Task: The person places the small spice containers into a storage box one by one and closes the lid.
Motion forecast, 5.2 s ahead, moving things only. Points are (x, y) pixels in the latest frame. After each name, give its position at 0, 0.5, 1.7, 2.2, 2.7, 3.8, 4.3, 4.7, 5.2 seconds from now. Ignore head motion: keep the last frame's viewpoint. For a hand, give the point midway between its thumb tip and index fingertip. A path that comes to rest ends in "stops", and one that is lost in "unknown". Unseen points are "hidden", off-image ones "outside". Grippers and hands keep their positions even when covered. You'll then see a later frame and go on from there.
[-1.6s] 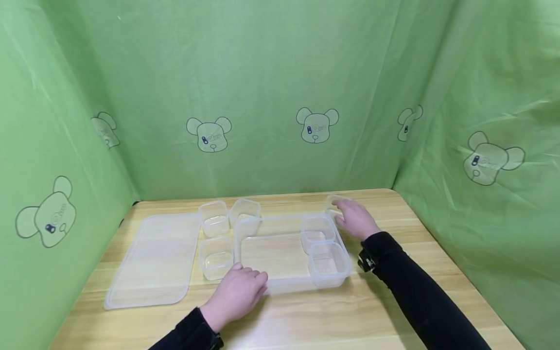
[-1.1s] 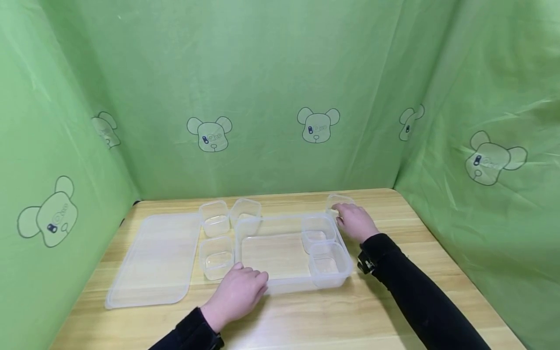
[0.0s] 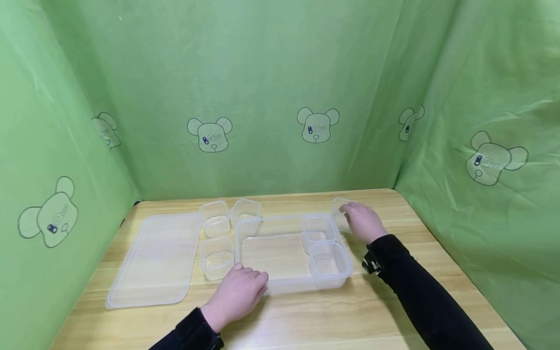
small clear plastic container: (343, 214) (349, 211) (333, 200) (321, 204) (312, 213) (292, 231) (290, 239) stops
right hand: (356, 212) (362, 203) (348, 196) (337, 201) (327, 211) (308, 232) (305, 239) (306, 242) (305, 247)

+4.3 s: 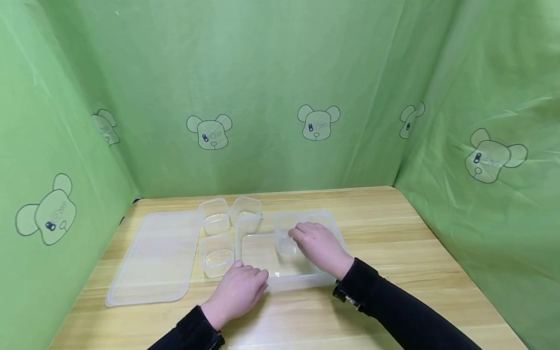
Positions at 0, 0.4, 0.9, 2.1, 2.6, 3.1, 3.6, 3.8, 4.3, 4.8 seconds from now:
right hand: (306, 237) (306, 239) (306, 245) (304, 239) (305, 239) (302, 240) (302, 241) (304, 242) (318, 241) (343, 233)

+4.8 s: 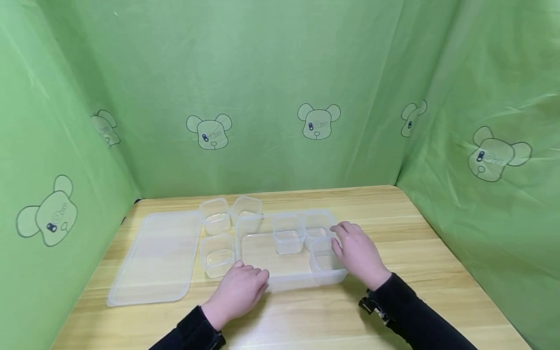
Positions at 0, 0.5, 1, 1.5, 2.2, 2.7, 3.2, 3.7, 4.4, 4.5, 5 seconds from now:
small clear plastic container: (218, 256) (218, 256) (218, 256) (218, 256) (218, 256) (218, 256) (216, 258) (216, 258) (214, 237) (216, 233) (232, 222)
left hand: (279, 282) (279, 283) (279, 283) (280, 276) (243, 250) (242, 261) (240, 261) (237, 258) (237, 240) (239, 236) (254, 230)
right hand: (344, 233) (355, 234) stops

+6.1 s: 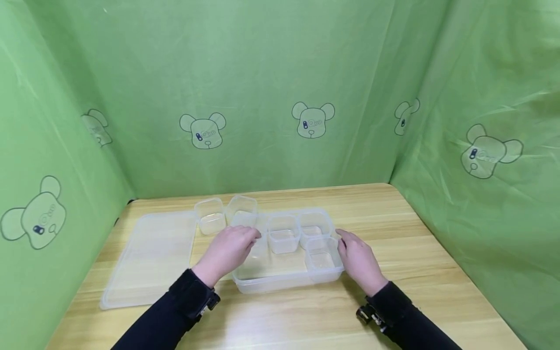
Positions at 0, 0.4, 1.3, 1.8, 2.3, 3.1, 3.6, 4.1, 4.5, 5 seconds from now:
left hand: (271, 238) (271, 244) (271, 244) (272, 242) (270, 243) (272, 242) (262, 229) (240, 217) (232, 216) (230, 220)

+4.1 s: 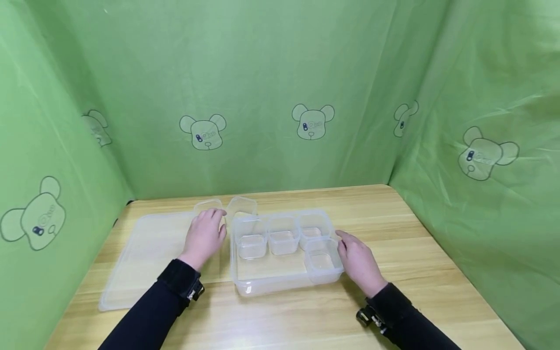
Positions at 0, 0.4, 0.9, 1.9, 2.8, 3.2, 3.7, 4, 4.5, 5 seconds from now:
small clear plastic container: (209, 216) (209, 216) (210, 216) (213, 225) (213, 224) (216, 219) (231, 226) (240, 235) (250, 247) (253, 252)
left hand: (240, 218) (232, 217) (230, 221) (231, 227) (232, 227) (241, 225) (255, 234) (263, 241) (272, 256) (274, 261)

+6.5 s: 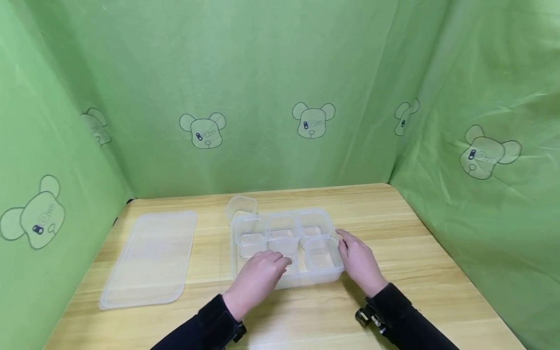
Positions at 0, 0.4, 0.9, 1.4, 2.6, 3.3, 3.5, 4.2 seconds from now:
left hand: (302, 265) (307, 265) (311, 266) (312, 268) (309, 268) (292, 241) (286, 233) (263, 216)

